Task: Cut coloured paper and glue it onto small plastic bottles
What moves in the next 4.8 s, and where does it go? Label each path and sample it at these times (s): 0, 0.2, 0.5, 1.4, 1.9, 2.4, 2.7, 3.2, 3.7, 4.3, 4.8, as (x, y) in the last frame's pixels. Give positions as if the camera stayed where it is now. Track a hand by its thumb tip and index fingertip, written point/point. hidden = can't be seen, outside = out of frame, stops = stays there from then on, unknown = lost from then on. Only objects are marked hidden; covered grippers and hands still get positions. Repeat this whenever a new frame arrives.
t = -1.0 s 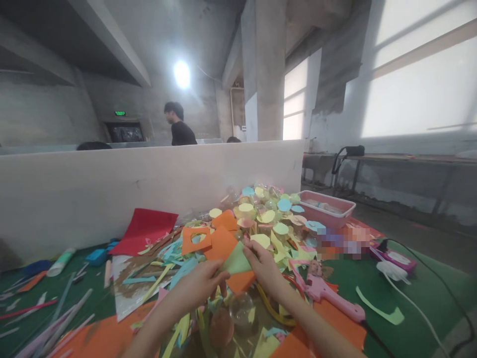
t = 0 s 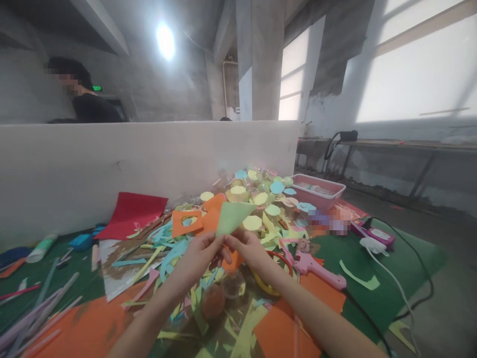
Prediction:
light green paper piece: (232, 216) (232, 217) (233, 217) (227, 241) (236, 219) (237, 224) (235, 218) (240, 211) (241, 209) (246, 216) (248, 217)
left hand: (230, 233)/(227, 247) (232, 234)/(229, 247) (232, 234)/(229, 249) (231, 226)/(224, 233) (236, 210)/(228, 214) (235, 218)/(232, 217) (234, 219)/(231, 219) (239, 214)/(236, 220) (240, 217)/(234, 225) (244, 219)/(236, 226) (246, 220)/(238, 228)
right hand: (225, 236)/(225, 238) (228, 233)/(229, 238) (239, 221)/(242, 231) (244, 214)/(242, 225) (242, 224)/(234, 214) (244, 225)/(238, 220) (245, 224)/(237, 221) (247, 215)/(243, 220) (244, 215)/(242, 214) (251, 209)/(249, 220) (251, 209)/(249, 218)

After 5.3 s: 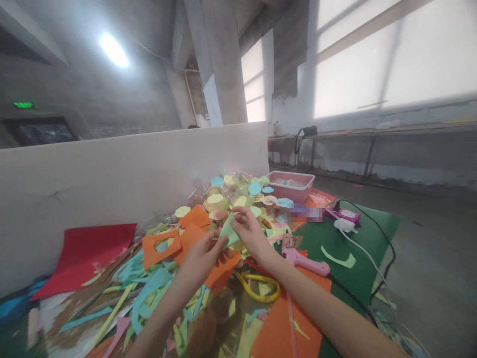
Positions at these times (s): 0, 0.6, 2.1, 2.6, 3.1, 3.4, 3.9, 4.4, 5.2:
light green paper piece: (229, 231) (232, 230) (221, 221) (185, 206) (182, 202) (180, 202) (188, 207) (183, 202) (187, 202)
yellow and red scissors: (254, 278) (254, 278) (254, 278) (254, 278) (254, 278) (254, 278) (247, 282) (266, 257) (228, 241)
left hand: (231, 235)/(227, 245) (234, 243)/(230, 255) (223, 230)/(219, 239) (191, 219)/(190, 221) (185, 217)/(186, 219) (182, 216)/(183, 220) (189, 220)/(190, 226) (185, 215)/(188, 215) (194, 218)/(192, 221)
right hand: (230, 221)/(233, 212) (233, 217)/(235, 210) (230, 219)/(228, 235) (253, 273)/(253, 265) (253, 272)/(250, 260) (249, 256)/(246, 250) (256, 284)/(255, 275) (281, 263)/(275, 256) (214, 246)/(221, 257)

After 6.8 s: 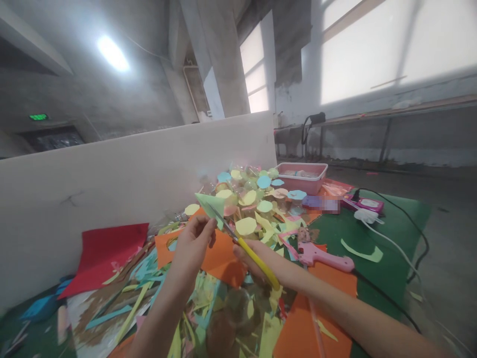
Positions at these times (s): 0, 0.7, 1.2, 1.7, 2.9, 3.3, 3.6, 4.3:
light green paper piece: (212, 207) (220, 214) (220, 219) (225, 220) (237, 243) (199, 279) (200, 273) (215, 282)
yellow and red scissors: (242, 243) (244, 243) (243, 244) (247, 242) (272, 211) (238, 262) (237, 263) (234, 292)
left hand: (218, 218)/(214, 227) (226, 220)/(218, 234) (220, 217)/(213, 232) (227, 221)/(220, 235) (231, 248)/(233, 255) (194, 276)/(189, 276) (195, 273)/(190, 274) (211, 279)/(207, 275)
right hand: (229, 251)/(242, 261) (229, 251)/(240, 259) (228, 254)/(240, 260) (228, 248)/(243, 263) (250, 216)/(244, 218) (236, 271)/(246, 267) (248, 268)/(248, 259) (219, 299)/(213, 271)

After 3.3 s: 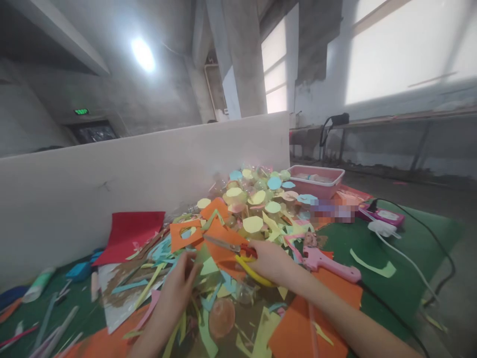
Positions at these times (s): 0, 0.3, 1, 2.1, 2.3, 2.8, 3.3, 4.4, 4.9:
light green paper piece: (206, 265) (207, 259) (220, 268) (227, 254) (224, 257) (249, 236) (241, 249) (253, 260) (253, 258)
yellow and red scissors: (242, 254) (247, 253) (261, 270) stops
small clear plastic bottle: (245, 289) (245, 289) (245, 289) (245, 289) (245, 289) (245, 289) (231, 289) (217, 254) (207, 247)
left hand: (202, 261)/(197, 260) (203, 258)/(199, 258) (217, 266)/(213, 261) (227, 273)/(219, 247) (225, 271)/(219, 248) (235, 283)/(234, 258) (231, 285)/(235, 263) (219, 259)/(210, 244) (209, 257)/(201, 242)
right hand: (240, 262)/(249, 260) (252, 262)/(252, 254) (223, 283)/(219, 259) (234, 244)/(231, 243) (228, 257)/(226, 246) (250, 228)/(248, 222) (241, 245)/(236, 231) (257, 251)/(249, 246) (295, 236)/(294, 240)

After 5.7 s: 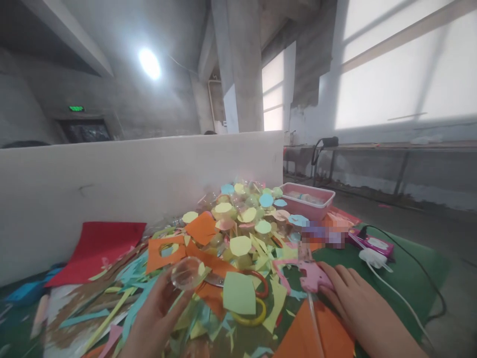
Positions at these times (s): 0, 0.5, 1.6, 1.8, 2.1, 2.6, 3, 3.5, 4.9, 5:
small clear plastic bottle: (187, 274) (172, 311) (180, 312) (183, 313) (183, 313) (185, 311) (186, 308) (188, 306) (200, 316) (200, 316)
pink hot glue gun: (316, 278) (325, 262) (263, 306) (262, 304) (260, 306) (260, 308) (257, 305) (262, 295) (260, 299) (260, 298)
left hand: (191, 283)/(187, 263) (188, 313)/(187, 292) (190, 316)/(185, 295) (192, 317)/(187, 295) (192, 317)/(188, 296) (190, 316)/(187, 295) (190, 315)/(186, 295) (190, 316)/(190, 294) (194, 327)/(197, 307) (194, 327)/(196, 307)
right hand: (328, 285)/(315, 279) (304, 274)/(317, 293) (249, 327)/(254, 348) (249, 327)/(250, 338) (248, 326)/(248, 331) (247, 323)/(246, 320) (242, 322)/(239, 312) (249, 310)/(251, 333) (251, 314)/(257, 338) (250, 314)/(257, 337)

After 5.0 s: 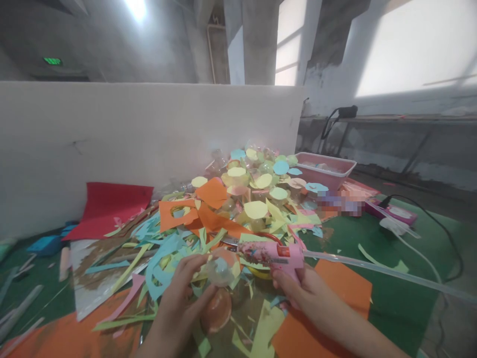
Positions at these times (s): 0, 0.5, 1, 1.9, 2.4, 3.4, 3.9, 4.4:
small clear plastic bottle: (222, 270) (225, 267) (229, 278) (229, 277) (228, 276) (224, 263) stops
pink hot glue gun: (279, 256) (281, 256) (281, 261) (281, 262) (280, 261) (277, 267) stops
left hand: (213, 278)/(213, 261) (215, 276)/(215, 259) (217, 283)/(222, 264) (218, 284)/(221, 263) (217, 284)/(220, 264) (215, 276)/(214, 258) stops
right hand: (271, 268)/(275, 288) (271, 273)/(266, 285) (269, 277)/(270, 295) (272, 278)/(276, 298) (271, 278)/(276, 297) (269, 282)/(283, 313) (269, 282)/(278, 306) (271, 284)/(281, 308)

